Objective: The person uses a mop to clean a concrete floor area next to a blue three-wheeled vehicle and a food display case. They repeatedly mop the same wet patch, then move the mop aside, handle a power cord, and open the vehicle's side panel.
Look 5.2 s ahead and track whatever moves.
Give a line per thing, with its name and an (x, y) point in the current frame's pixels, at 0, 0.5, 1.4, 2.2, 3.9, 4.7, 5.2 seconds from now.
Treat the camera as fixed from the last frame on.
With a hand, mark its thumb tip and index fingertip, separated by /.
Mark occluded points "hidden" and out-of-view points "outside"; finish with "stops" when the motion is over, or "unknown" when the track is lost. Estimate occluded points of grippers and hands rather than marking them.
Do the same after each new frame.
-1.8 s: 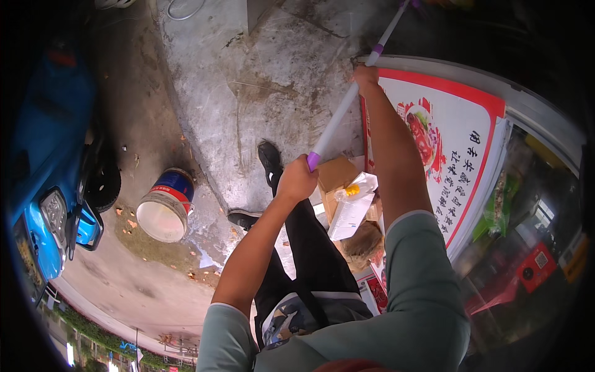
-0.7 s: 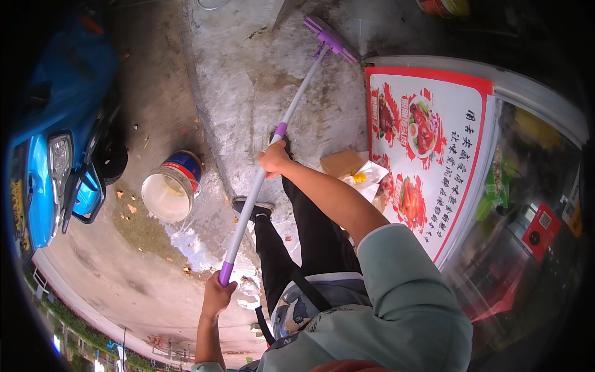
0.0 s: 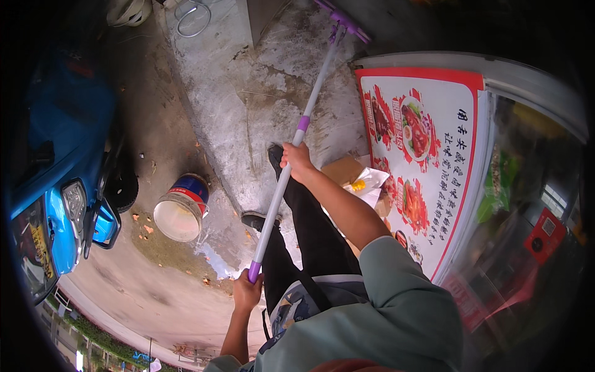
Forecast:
purple and grey sponge mop: (303, 125) (374, 71) (271, 116) (338, 54) (316, 59) (274, 136) (280, 142)
left hand: (262, 277)/(255, 282) (343, 139)/(335, 135) (209, 293)/(202, 294) (326, 122)/(316, 126) (283, 138)/(275, 136) (253, 277)/(249, 285) (272, 260)/(272, 265)
right hand: (284, 144)/(287, 147) (360, 77)/(357, 83) (257, 120)/(258, 125) (324, 65)/(331, 65) (297, 71)/(308, 76) (262, 154)/(269, 160) (282, 136)/(287, 143)

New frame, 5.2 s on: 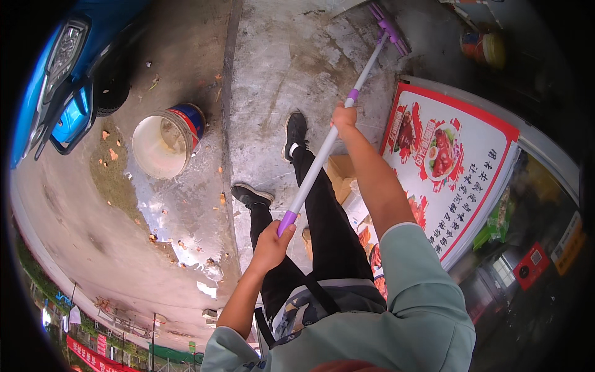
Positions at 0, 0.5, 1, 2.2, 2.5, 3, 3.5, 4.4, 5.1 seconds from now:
purple and grey sponge mop: (351, 100) (315, 132) (367, 86) (317, 156) (356, 116) (410, 81) (364, 95) (272, 179) (393, 88)
left hand: (293, 227)/(285, 234) (249, 276)/(246, 285) (322, 210)/(319, 213) (259, 301)/(254, 297) (269, 241)/(267, 240) (367, 141)/(358, 136) (265, 226)/(258, 218) (199, 349)/(194, 342) (288, 225)/(278, 223)
right hand: (338, 100)/(338, 110) (298, 136)/(304, 144) (360, 79)/(359, 89) (299, 163)/(307, 170) (339, 118)/(343, 128) (385, 88)/(391, 95) (328, 116)/(341, 120) (237, 218)/(256, 212) (359, 94)/(356, 103)

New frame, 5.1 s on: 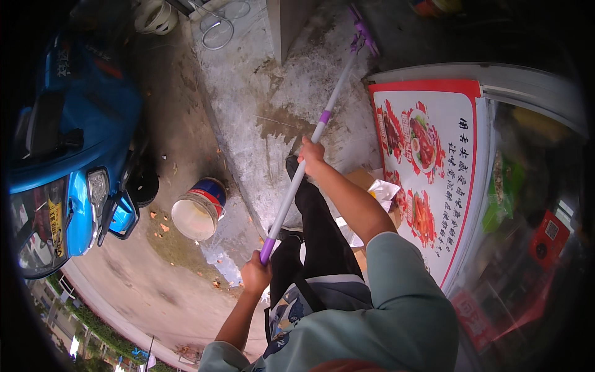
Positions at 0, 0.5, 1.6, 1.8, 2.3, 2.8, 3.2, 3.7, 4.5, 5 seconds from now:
purple and grey sponge mop: (324, 119) (344, 60) (270, 229) (276, 227) (308, 165) (289, 163) (262, 265) (226, 269) (220, 186) (225, 183)
left hand: (269, 259)/(261, 259) (334, 105)/(325, 111) (264, 360)/(257, 363) (276, 353)/(268, 354) (275, 311)/(265, 304) (215, 314)/(223, 316) (214, 347)/(228, 351) outside (224, 278)/(231, 284) (217, 314)/(228, 318)
right hand: (303, 136)/(304, 145) (327, 69)/(335, 72) (259, 242)/(270, 235) (264, 235)/(276, 228) (295, 167)/(303, 164) (288, 153)/(290, 150) (282, 196)/(284, 197) (279, 200)/(282, 197) (303, 147)/(311, 145) (299, 120)/(299, 125)

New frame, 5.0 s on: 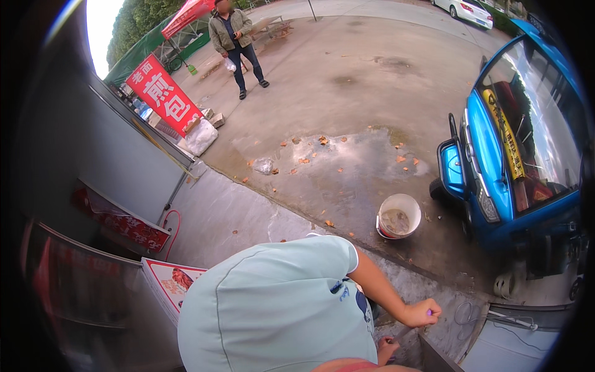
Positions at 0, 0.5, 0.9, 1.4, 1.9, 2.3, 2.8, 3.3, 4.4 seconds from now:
purple and grey sponge mop: (429, 312) (397, 300) (398, 301) (389, 321) (398, 280) (388, 295) (405, 316) (424, 299) (428, 301)
left hand: (435, 319)/(427, 318) (444, 236)/(434, 235) (442, 230)/(435, 231) (429, 275)/(420, 276) (436, 198)/(426, 198) (415, 211)/(410, 206) (428, 271)/(422, 269) (426, 243)/(414, 238) (381, 285)/(375, 281)
right hand: (398, 340)/(395, 338) (388, 287)/(386, 285) (390, 291)/(388, 290) (379, 319)/(378, 318) (389, 274)/(387, 272) (380, 290)/(379, 289) (395, 315)/(395, 314) (399, 280)/(398, 280) (405, 292)/(404, 299)

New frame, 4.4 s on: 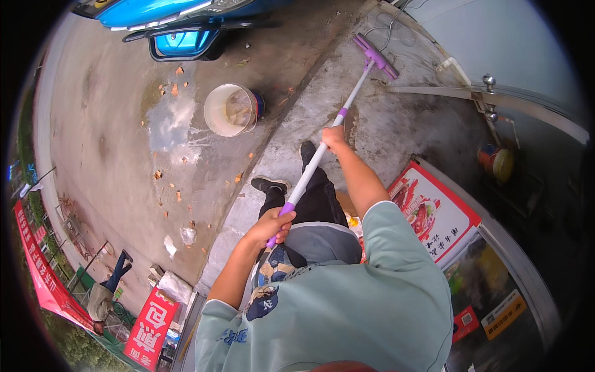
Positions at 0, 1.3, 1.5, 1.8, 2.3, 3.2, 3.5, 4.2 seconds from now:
purple and grey sponge mop: (341, 114) (389, 94) (392, 92) (372, 97) (327, 118) (378, 93) (338, 125) (253, 172)
left hand: (294, 213)/(286, 219) (319, 189)/(314, 184) (335, 164)/(328, 162) (304, 176)/(300, 174) (247, 224)/(241, 222) (319, 174)/(312, 173) (265, 222)/(261, 220) (189, 280)/(183, 279)
right hand: (322, 130)/(332, 129) (366, 107)/(365, 112) (371, 103)/(374, 108) (347, 110)/(355, 115) (302, 133)/(313, 136) (356, 110)/(366, 113) (310, 146)/(323, 146) (232, 182)/(235, 187)

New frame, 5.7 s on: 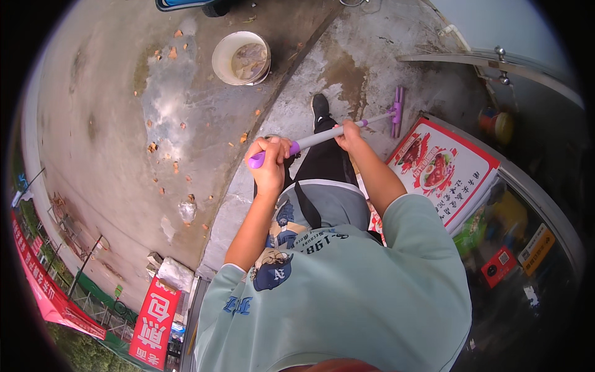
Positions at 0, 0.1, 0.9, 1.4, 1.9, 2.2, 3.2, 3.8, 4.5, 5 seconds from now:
purple and grey sponge mop: (337, 131) (315, 136) (186, 191) (316, 157) (335, 104) (277, 93) (321, 82) (255, 155) (187, 260) (320, 192)
left hand: (281, 140)/(276, 156) (237, 149)/(235, 166) (136, 328)/(133, 322) (265, 252)/(251, 253) (266, 118)/(266, 132) (171, 118)/(174, 133) (301, 166)/(296, 168) (208, 250)/(212, 256) (178, 343)/(179, 340) (275, 273)/(275, 266)
right hand: (345, 120)/(341, 121) (323, 124)/(320, 125) (210, 169)/(214, 168) (332, 132)/(333, 133) (341, 98)/(341, 99) (285, 85)/(284, 87) (313, 72)/(313, 74) (262, 144)/(264, 145) (191, 240)/(193, 238) (319, 167)/(320, 169)

